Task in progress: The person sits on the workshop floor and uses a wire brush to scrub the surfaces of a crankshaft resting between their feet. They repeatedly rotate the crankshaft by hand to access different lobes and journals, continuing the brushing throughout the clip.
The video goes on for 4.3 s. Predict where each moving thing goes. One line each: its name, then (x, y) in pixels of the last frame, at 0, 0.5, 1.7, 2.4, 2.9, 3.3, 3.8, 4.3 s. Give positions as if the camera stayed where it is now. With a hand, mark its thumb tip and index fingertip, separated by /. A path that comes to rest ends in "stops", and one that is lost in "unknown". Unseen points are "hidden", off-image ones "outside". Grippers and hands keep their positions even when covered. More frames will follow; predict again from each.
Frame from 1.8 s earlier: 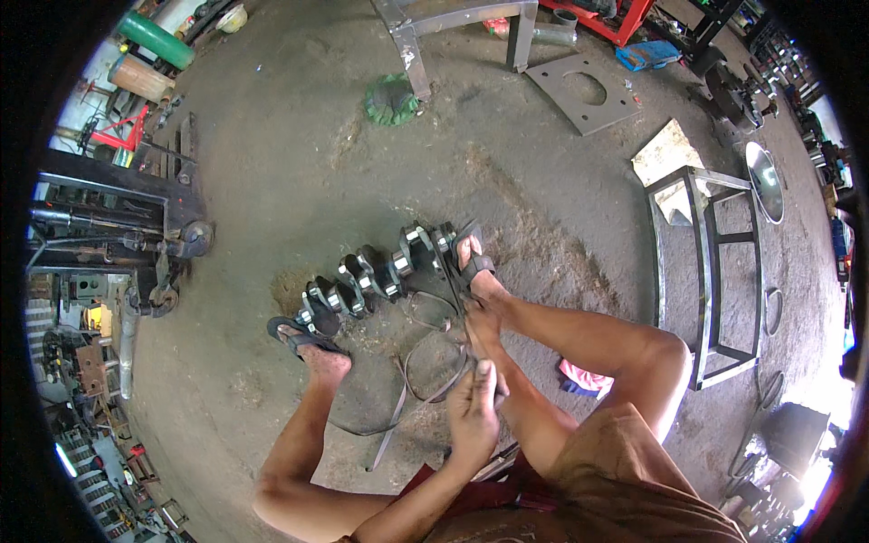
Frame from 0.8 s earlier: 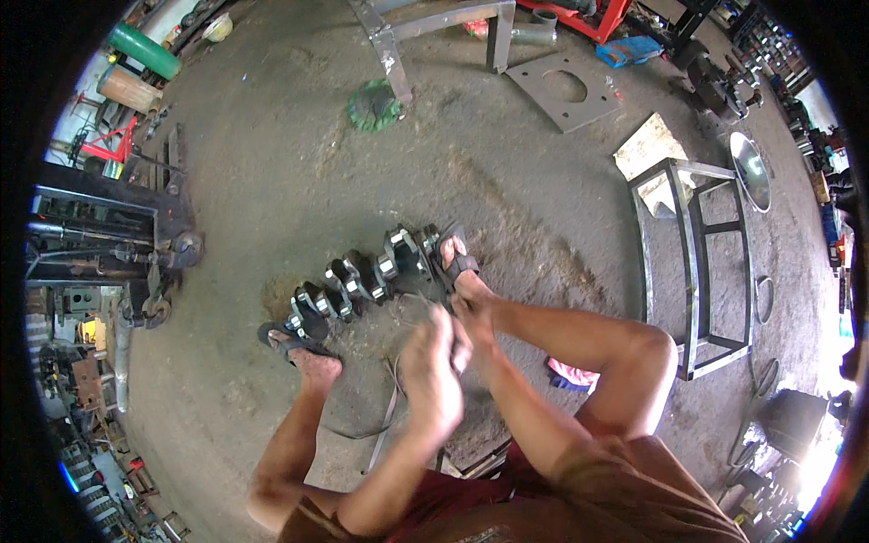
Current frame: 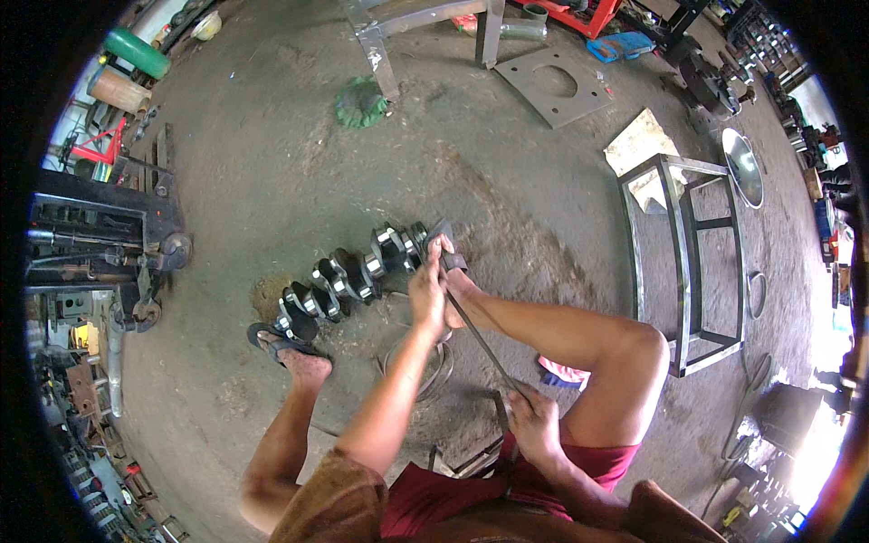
long dark polishing strap: (475, 334) (449, 299) (436, 292) (459, 328) (434, 290) (469, 338) (432, 294) (466, 337)
left hand: (431, 251)/(439, 274) (483, 339)/(497, 364) (470, 336)/(478, 364) (386, 186)/(402, 214) (466, 322)/(469, 346) (432, 265)/(439, 288) (452, 343)/(463, 374) (434, 277)/(439, 302)
right hand: (513, 397)/(507, 388) (444, 300)/(445, 293) (456, 313)/(451, 306) (497, 390)/(493, 388) (467, 336)/(461, 329) (505, 411)/(502, 403) (451, 313)/(443, 309) (499, 400)/(495, 393)

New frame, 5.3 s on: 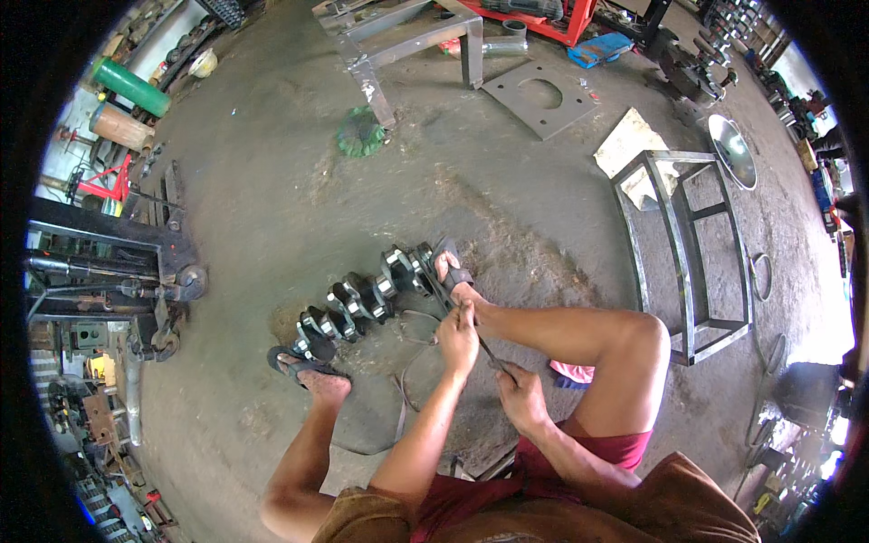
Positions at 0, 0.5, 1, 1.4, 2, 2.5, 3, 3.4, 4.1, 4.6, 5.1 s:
steel crankshaft: (361, 299) (361, 299) (361, 299) (361, 299) (365, 311) (388, 337) (385, 327) (374, 277) stops
long dark polishing strap: (448, 301) (436, 295) (435, 301) (421, 285) (426, 296) (451, 315) (431, 321) (439, 322) (458, 325) (457, 284) (459, 281)
left hand: (464, 302)/(468, 321) (451, 327)/(472, 351) (477, 304)/(477, 297) (468, 336)/(462, 309) (347, 327)/(351, 325) (367, 350)/(373, 348) (340, 332)/(342, 330) (403, 410)/(399, 405) (391, 480)/(388, 474) (444, 409)/(432, 395) (482, 336)/(481, 322)
right hand: (502, 374)/(495, 371) (455, 319)/(457, 308) (482, 329)/(482, 302) (470, 331)/(467, 329) (436, 347)/(449, 350) (452, 368)/(465, 366) (407, 366)/(424, 367) (416, 366)/(425, 365) (455, 340)/(465, 342) (450, 318)/(455, 320) (482, 335)/(483, 326)

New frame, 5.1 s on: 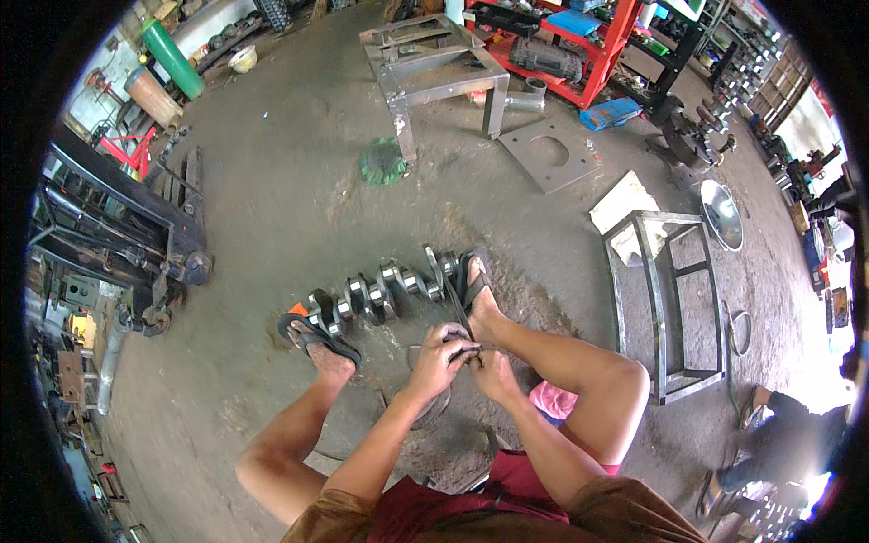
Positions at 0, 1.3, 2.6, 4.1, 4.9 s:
long dark polishing strap: (458, 307) (481, 348) (481, 355) (473, 307) (488, 344)
left hand: (473, 355)/(473, 343) (450, 314)/(450, 321) (451, 281)/(450, 287) (429, 271)/(435, 286) (447, 301)/(450, 307)
right hand: (471, 359)/(472, 351) (518, 396)/(511, 394) (511, 417)/(504, 416) (493, 334)/(489, 335) (538, 406)/(530, 407)

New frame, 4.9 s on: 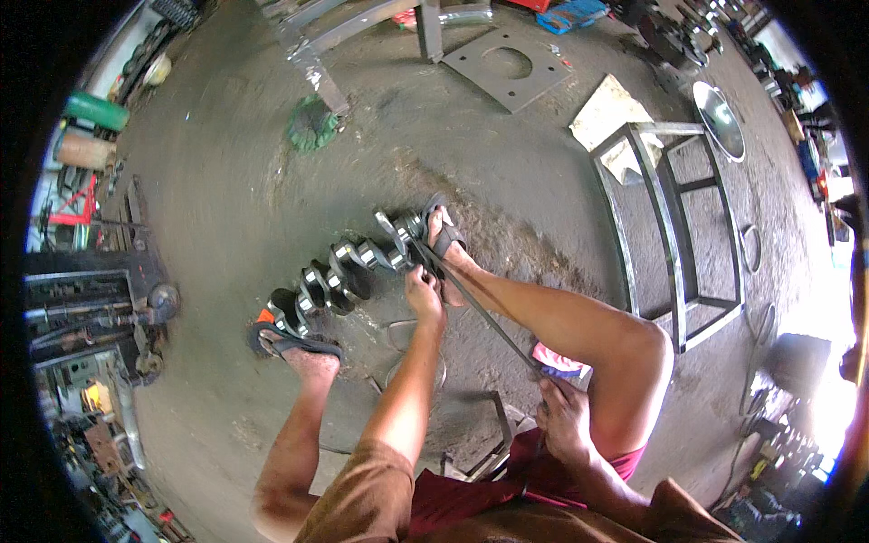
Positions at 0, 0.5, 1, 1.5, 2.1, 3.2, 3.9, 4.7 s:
long dark polishing strap: (475, 307) (447, 268) (477, 291) (461, 275) (487, 300) (412, 364) stops
left hand: (417, 267)/(422, 273) (438, 313)/(445, 323) (439, 288)/(447, 291) (369, 220)/(378, 227) (440, 277)/(432, 274) (362, 469)/(348, 441) (351, 475)/(337, 441) (360, 470)/(347, 434)
right hand: (542, 384)/(533, 384) (474, 290)/(468, 292) (526, 363)/(519, 361) (498, 325)/(494, 325) (520, 390)/(516, 400) (422, 216)/(427, 205) (440, 210)/(436, 201) (663, 342)/(687, 325)

